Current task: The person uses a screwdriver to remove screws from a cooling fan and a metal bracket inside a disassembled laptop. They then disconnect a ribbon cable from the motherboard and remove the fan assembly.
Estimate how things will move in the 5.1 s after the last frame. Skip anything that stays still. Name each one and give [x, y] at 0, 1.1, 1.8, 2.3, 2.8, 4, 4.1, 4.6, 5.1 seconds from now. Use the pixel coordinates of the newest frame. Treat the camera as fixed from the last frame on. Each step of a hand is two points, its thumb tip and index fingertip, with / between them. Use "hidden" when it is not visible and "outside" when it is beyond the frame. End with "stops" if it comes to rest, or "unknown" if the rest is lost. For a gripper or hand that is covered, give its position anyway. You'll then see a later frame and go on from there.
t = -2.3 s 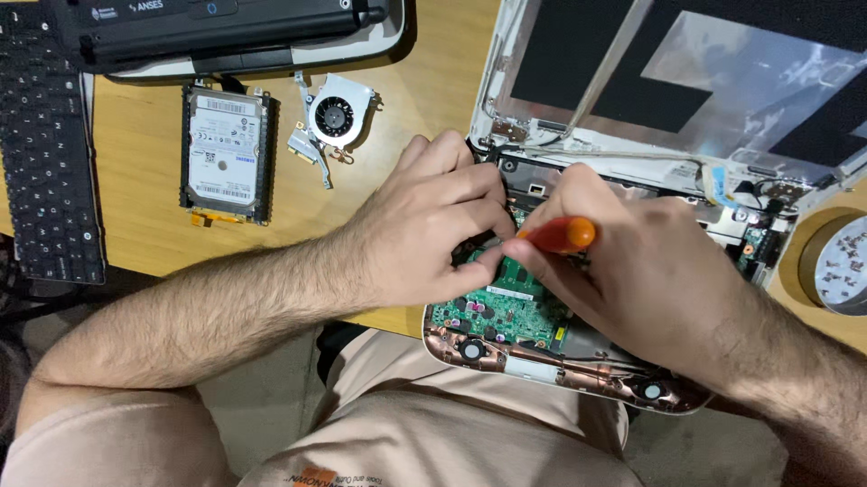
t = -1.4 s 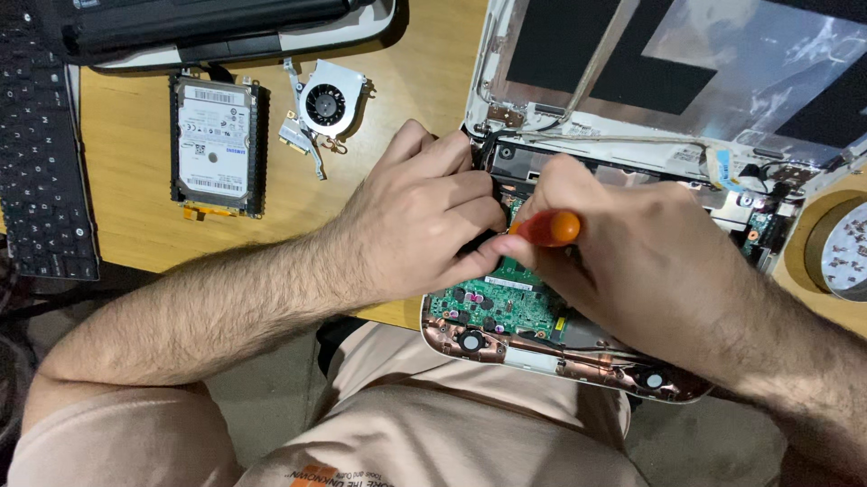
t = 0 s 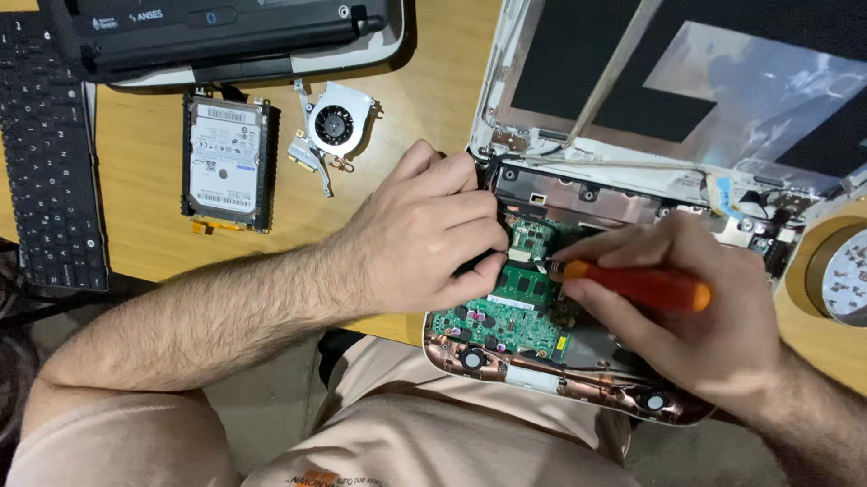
orange-red screwdriver: [630, 284] [624, 295] [620, 293] [612, 296] [632, 290] stops
left hand: [502, 244]/[488, 245] [514, 239]/[487, 245] [513, 241]/[493, 244] [513, 245]/[495, 246] [515, 245]/[494, 243] [520, 244]/[495, 241] [518, 243]/[495, 239] [522, 246]/[498, 235] [513, 234]/[500, 234]
right hand: [573, 296]/[622, 270] [561, 302]/[614, 281] [559, 309]/[597, 280] [555, 309]/[589, 284] [568, 294]/[622, 278] [565, 304]/[611, 284] stops

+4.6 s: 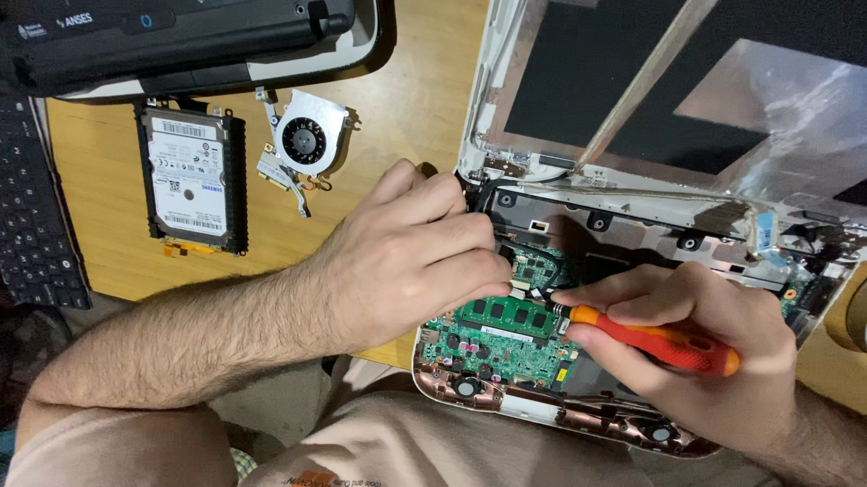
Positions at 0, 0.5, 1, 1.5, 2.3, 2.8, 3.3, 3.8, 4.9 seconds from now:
orange-red screwdriver: [646, 338] [644, 339] [640, 338] [645, 340] [651, 350] [662, 359] stops
black cable with white connector: [519, 289] [516, 289] [519, 294] [518, 295] [523, 296] [421, 297] [411, 265] [408, 257] [410, 220]
left hand: [521, 283]/[495, 268] [512, 272]/[496, 270] [516, 284]/[499, 271] [524, 299]/[496, 282] [524, 305]/[503, 293] [407, 309]/[401, 304] [429, 297]/[386, 259] [476, 280]/[413, 253] [433, 218]/[408, 217]
right hand: [570, 347]/[628, 332] [572, 341]/[627, 327] [569, 346]/[629, 329] [573, 350]/[630, 329] [574, 354]/[626, 336] [590, 361]/[642, 344] stops

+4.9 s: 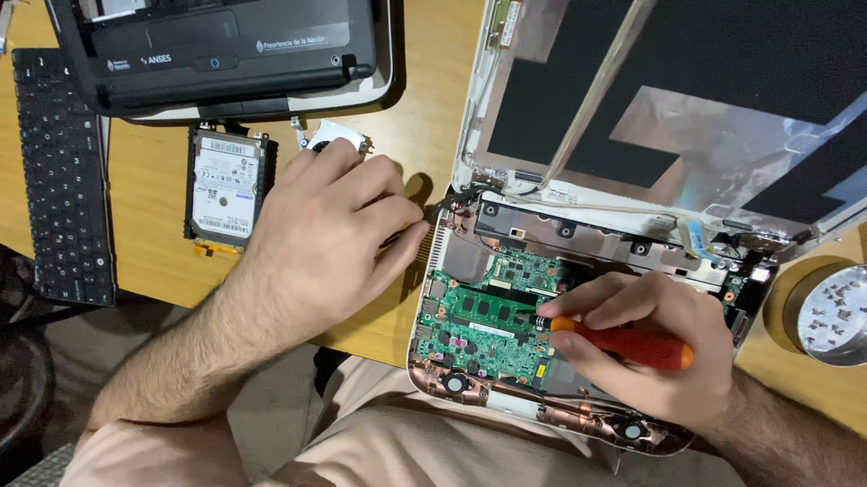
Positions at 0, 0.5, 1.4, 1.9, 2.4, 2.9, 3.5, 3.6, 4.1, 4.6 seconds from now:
orange-red screwdriver: [614, 340] [636, 342] [691, 359] [663, 359] [657, 356] [659, 356] [691, 344] [691, 341] [698, 342] [667, 338]
black cable with white connector: [409, 227] [408, 213] [379, 240] stops
left hand: [428, 225]/[408, 222] [425, 224]/[421, 183] [517, 269]/[499, 292] [539, 280]/[518, 295] [537, 295]/[503, 302] [536, 299]/[497, 304] [552, 331]/[531, 300] [550, 332]/[528, 306] [549, 347]/[532, 321] [549, 342]/[518, 327]
right hand: [554, 346]/[596, 330] [572, 343]/[619, 327] [625, 354]/[659, 344] [600, 343]/[626, 343] [596, 339]/[624, 340] [604, 344]/[628, 341] [632, 345]/[654, 342] [634, 340]/[657, 342] [638, 340]/[676, 341] [621, 336]/[635, 341]

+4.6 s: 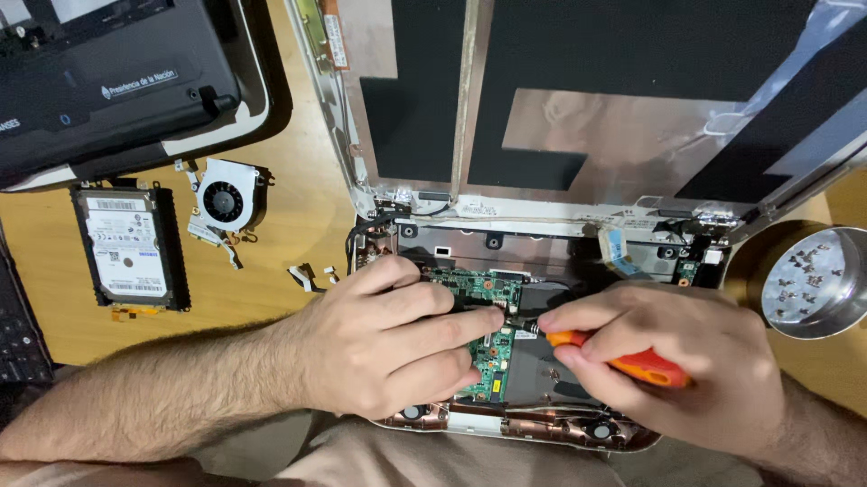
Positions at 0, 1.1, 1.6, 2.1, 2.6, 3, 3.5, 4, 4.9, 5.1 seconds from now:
orange-red screwdriver: [610, 353] [610, 345] [589, 353] [565, 338] [572, 336] [564, 337] hidden hidden hidden hidden
left hand: [487, 370]/[455, 355] [477, 333]/[491, 319] [468, 321]/[493, 296] [468, 332]/[478, 324] [483, 314]/[474, 308] [492, 302]/[489, 290] [490, 309]/[496, 313] [489, 308]/[497, 297] [484, 305]/[492, 302] [468, 313]/[491, 294]
right hand: [561, 355]/[576, 360] [578, 333]/[572, 313] [556, 354]/[557, 325] [555, 327]/[547, 324] [552, 332]/[539, 312] [542, 329]/[543, 309] [564, 319]/[564, 279] [554, 300]/[548, 281] [559, 321]/[544, 292] [554, 309]/[538, 291]

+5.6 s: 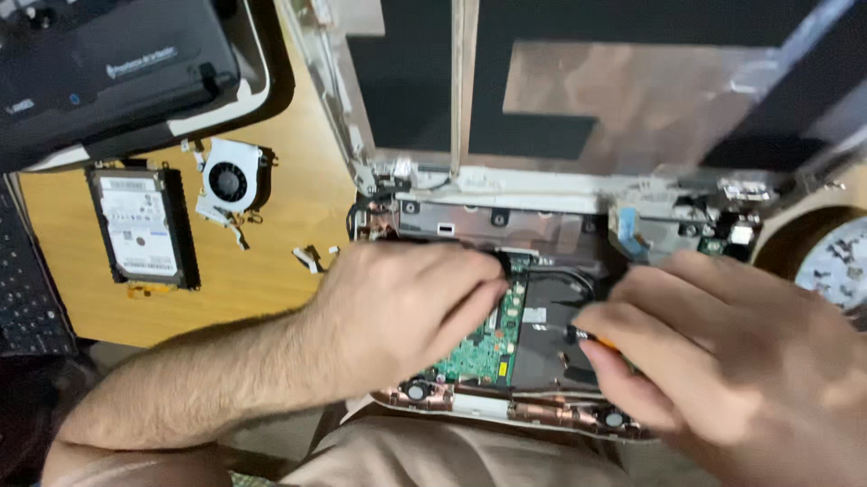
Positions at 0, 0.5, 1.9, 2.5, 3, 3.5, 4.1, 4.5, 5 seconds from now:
orange-red screwdriver: [610, 348] [556, 335] [546, 342] [543, 342] [539, 338] [541, 341] [539, 344] [543, 354] [538, 347]
thin black wire bundle: [546, 272] [532, 282] [524, 279] [526, 277] [527, 283] [521, 281] [521, 286] [516, 286] [513, 284]
left hand: [498, 286]/[490, 283] [480, 283]/[478, 294] [482, 278]/[481, 291] [493, 280]/[490, 285] [488, 288]/[489, 282] [492, 283]/[491, 279] stops
right hand: [597, 331]/[601, 332] [532, 347]/[530, 303] [515, 330]/[541, 328] [506, 331]/[537, 323] [506, 325]/[541, 320] [508, 330]/[546, 330] [509, 327]/[541, 326] [512, 327]/[544, 342] [510, 324]/[544, 338]

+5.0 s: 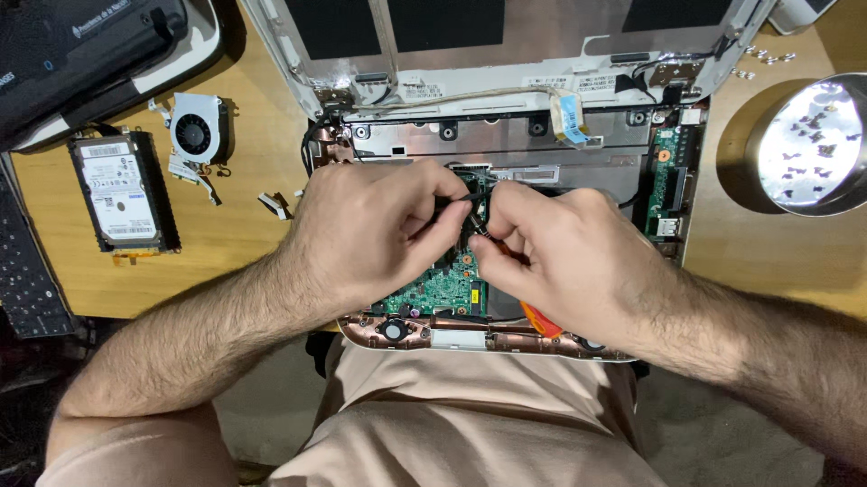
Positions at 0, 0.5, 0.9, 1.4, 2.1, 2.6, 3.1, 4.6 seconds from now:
orange-red screwdriver: [511, 264] [510, 262] [508, 263] [508, 264] [507, 271] [595, 212] [566, 222] [585, 188]
thin black wire bundle: [475, 196] [475, 199] [475, 200] [477, 201] [482, 195] [490, 179] [504, 182] [496, 157]
left hand: [459, 203]/[451, 204] [458, 205]/[455, 204] [458, 205]/[453, 205] [461, 206]/[451, 212] [465, 207]/[463, 201] [451, 192]/[445, 183] [472, 235]/[451, 223] [443, 163]/[448, 156]
right hand: [482, 245]/[515, 252] [483, 244]/[513, 243] [484, 244]/[516, 245] [483, 243]/[510, 242] [478, 257]/[503, 254] [548, 222]/[633, 259] [530, 235]/[531, 207] [529, 194]/[529, 159]

